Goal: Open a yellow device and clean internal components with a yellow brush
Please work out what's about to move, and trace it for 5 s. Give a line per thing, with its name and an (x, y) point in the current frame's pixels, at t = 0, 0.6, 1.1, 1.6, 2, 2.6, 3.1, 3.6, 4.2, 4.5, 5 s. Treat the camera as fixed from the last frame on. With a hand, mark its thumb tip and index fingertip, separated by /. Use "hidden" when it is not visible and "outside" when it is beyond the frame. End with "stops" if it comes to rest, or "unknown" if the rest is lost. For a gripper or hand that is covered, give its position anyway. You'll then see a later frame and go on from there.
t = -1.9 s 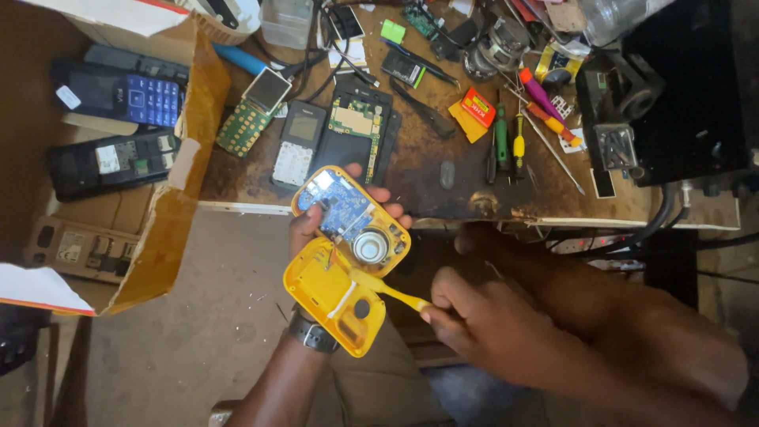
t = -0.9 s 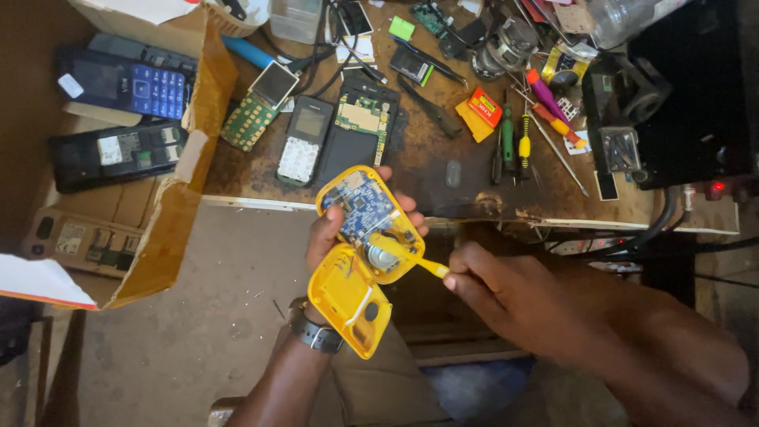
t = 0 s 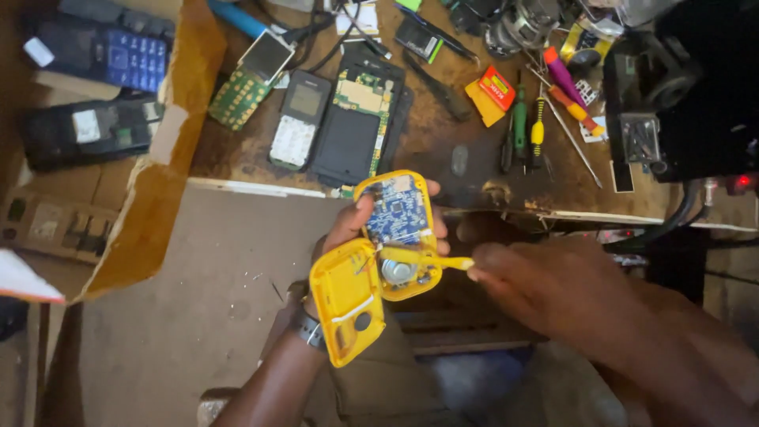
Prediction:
yellow toothbrush: (436, 261) (451, 257) (454, 266) (468, 264) (464, 252) (460, 249) (463, 248) (463, 247) (461, 245) (446, 253) (469, 201)
left hand: (362, 201)/(433, 189) (356, 203)/(435, 192) (355, 201)/(443, 195) (345, 199)/(443, 193) (342, 198)/(445, 194) (344, 197)/(446, 193) (346, 199)/(446, 194) (353, 200)/(446, 194) (332, 194)/(442, 191) (344, 194)/(449, 199) (334, 183)/(434, 191)
right hand: (489, 277)/(489, 264) (498, 265)/(504, 262) (503, 276)/(513, 267) (513, 280)/(513, 252) (507, 269)/(505, 247) (503, 267)/(503, 239) (503, 264)/(502, 238) (509, 265)/(502, 240) (506, 257)/(501, 237) (491, 256)/(490, 239) (511, 230)/(511, 216)

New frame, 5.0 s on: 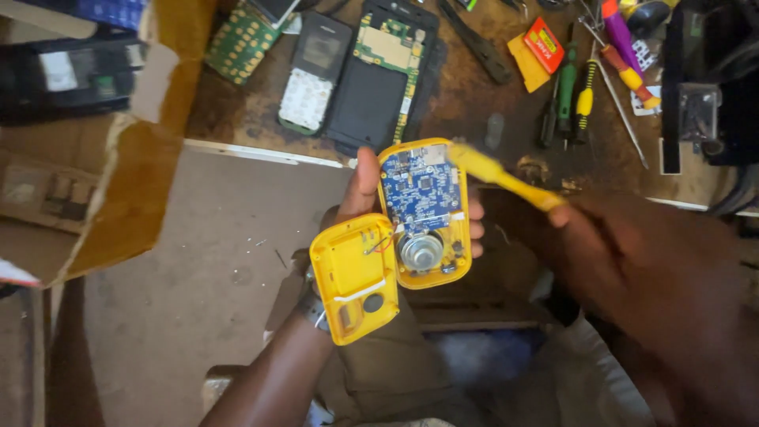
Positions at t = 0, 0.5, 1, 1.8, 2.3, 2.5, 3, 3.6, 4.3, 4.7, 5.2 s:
yellow toothbrush: (512, 183) (481, 201) (484, 196) (485, 176) (494, 175) (494, 173) (492, 181) (489, 186) (474, 194) (471, 199) (468, 201)
left hand: (361, 155)/(475, 170) (364, 155)/(476, 164) (353, 156)/(474, 167) (354, 151)/(467, 181) (351, 154)/(464, 175) (351, 156)/(465, 175) (351, 154)/(463, 176) (348, 152)/(458, 155) (340, 147)/(456, 149) stops
right hand: (562, 220)/(559, 203) (531, 240)/(528, 231) (539, 231)/(539, 217) (534, 207)/(539, 204) (549, 211)/(546, 203) (548, 208)/(545, 203) (544, 214)/(544, 206) (544, 222)/(538, 206) (528, 229)/(524, 214) (524, 232)/(522, 216) (522, 234)/(517, 220)

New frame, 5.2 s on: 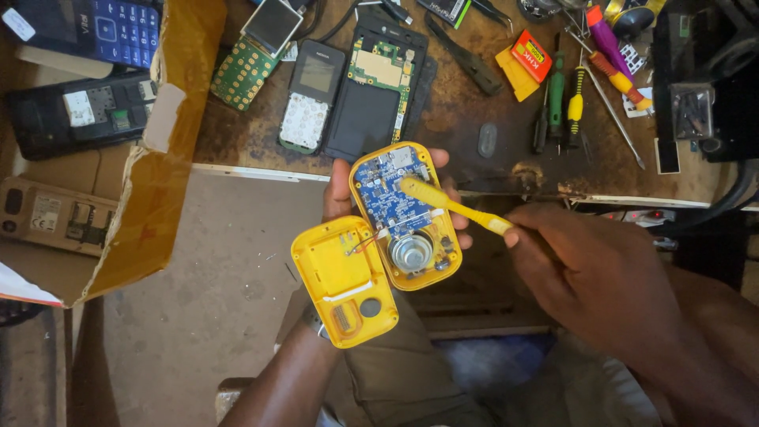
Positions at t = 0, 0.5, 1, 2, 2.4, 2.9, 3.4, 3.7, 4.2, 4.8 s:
yellow opened device with blue circuit board: (379, 243) (380, 244) (380, 244) (383, 243) (380, 240) (381, 238) (380, 240) (380, 240) (342, 221) (340, 220)
yellow toothbrush: (463, 210) (471, 220) (469, 222) (478, 227) (424, 309) (432, 289) (469, 245) (475, 228) (490, 215) (504, 201)
left hand: (339, 164)/(446, 158) (340, 164)/(450, 161) (342, 165)/(451, 163) (345, 161)/(451, 160) (339, 159)/(441, 157) (342, 159)/(442, 157) (340, 161)/(441, 156) (339, 162)/(446, 156) (288, 144)/(399, 128) (282, 144)/(395, 125)
right hand: (516, 240)/(511, 227) (526, 246)/(522, 238) (527, 248)/(524, 241) (539, 231)/(546, 230) (470, 298)/(489, 291) (477, 285)/(494, 279) (530, 244)/(529, 239) (535, 230)/(538, 225) (550, 221)/(554, 211) (560, 219)/(563, 200)

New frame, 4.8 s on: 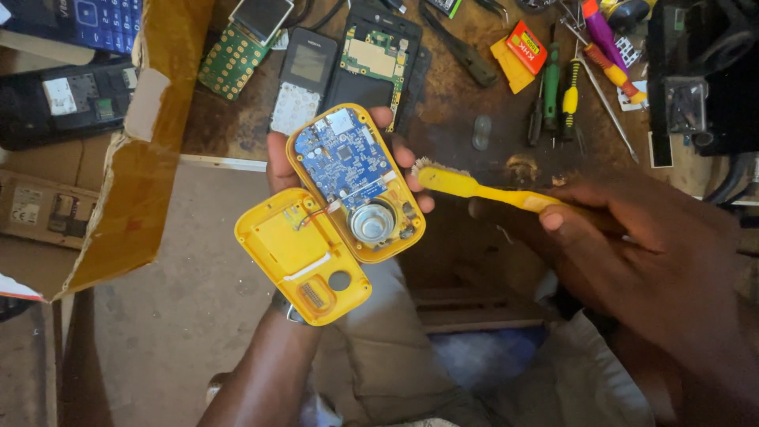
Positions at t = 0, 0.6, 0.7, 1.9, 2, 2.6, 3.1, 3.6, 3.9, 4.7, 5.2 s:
yellow opened device with blue circuit board: (332, 213) (317, 209) (318, 208) (405, 260) (417, 275) (403, 261) (394, 260) (391, 257) (390, 257) (374, 243) (376, 246)
yellow toothbrush: (498, 195) (549, 189) (550, 189) (530, 96) (488, 89) (457, 95) outside outside (523, 2) outside (564, 54)
left hand: (272, 135)/(388, 117) (256, 134)/(373, 114) (258, 137)/(375, 117) (378, 182)/(471, 191) (391, 195)/(486, 203) (379, 181)/(470, 188) (369, 173)/(463, 181) (363, 171)/(458, 177) (362, 170)/(458, 174) (335, 158)/(436, 155) (342, 161)/(441, 159)
right hand: (553, 212)/(557, 193) (599, 214)/(592, 208) (601, 214)/(594, 212) (527, 139)/(515, 146) (500, 137)/(495, 142) (479, 139)/(483, 118) (558, 51)/(551, 66) (534, 43)/(544, 57) (531, 47)/(526, 39) (571, 33)/(584, 36) (536, 108)/(589, 78)

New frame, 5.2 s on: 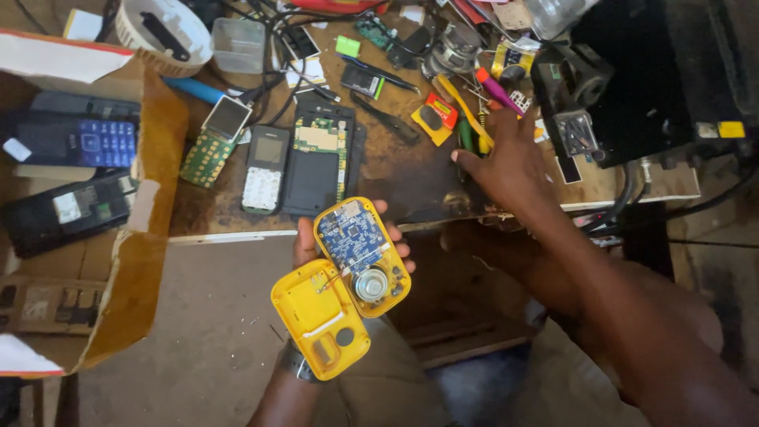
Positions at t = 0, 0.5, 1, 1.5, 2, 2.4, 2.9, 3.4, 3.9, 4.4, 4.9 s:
yellow opened device with blue circuit board: (342, 287) (347, 290) (346, 291) (348, 290) (349, 291) (350, 292) (348, 290) (358, 278) (368, 251) (365, 273) (374, 264)
yellow toothbrush: (467, 114) (465, 104) (475, 87) (492, 111) stops
green screwdriver: (465, 134) (484, 130) (489, 125) stops
left hand: (303, 222)/(384, 207) (310, 224)/(390, 213) (310, 225)/(389, 213) (311, 225)/(389, 214) (313, 227)/(390, 216) (315, 227)/(392, 216) (315, 228)/(390, 215) (323, 226)/(395, 211) (330, 223)/(386, 206) (331, 221)/(401, 209) (331, 226)/(400, 212)
right hand: (457, 156)/(491, 127) (471, 145)/(491, 121) (479, 110)/(492, 116) (518, 124)/(514, 125) (503, 177)/(509, 180) (497, 177)/(499, 177) (509, 173)/(503, 161) (691, 235)/(694, 237) (735, 272)/(736, 274) (709, 191)/(697, 189) (577, 238)/(575, 233)

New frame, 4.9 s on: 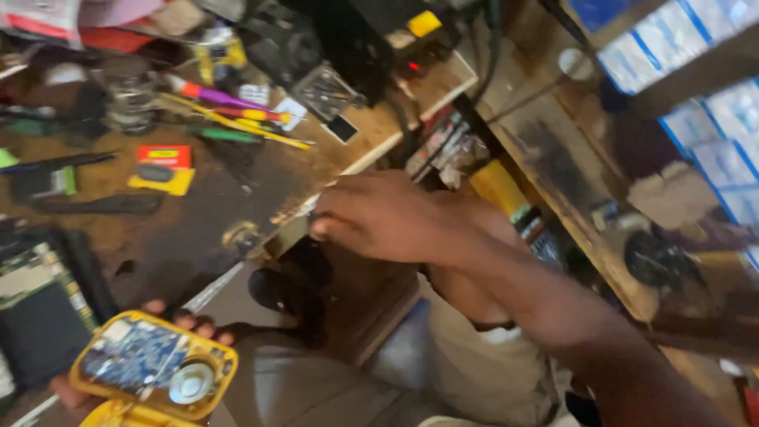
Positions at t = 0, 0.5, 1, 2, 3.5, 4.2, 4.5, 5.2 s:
yellow opened device with blue circuit board: (152, 377) (144, 361) (148, 369) (146, 404) (147, 403) (137, 396) (155, 395) (144, 408)
yellow toothbrush: (237, 123) (237, 123) (237, 123) (214, 106) (218, 305) (210, 320) (238, 315) (271, 328)
left hand: (57, 386)/(154, 305) (100, 361)/(141, 309) (61, 376)/(153, 304) (52, 383)/(147, 305) (56, 375)/(156, 301) (20, 415)/(92, 318) (46, 399)/(120, 309) (32, 399)/(119, 313)
right hand: (321, 226)/(324, 218) (296, 232)/(297, 223) (507, 158)/(523, 136) (276, 128)/(246, 112) (222, 295)/(248, 268) (242, 336)/(261, 333) (273, 332)/(289, 328) (294, 349)/(302, 345)

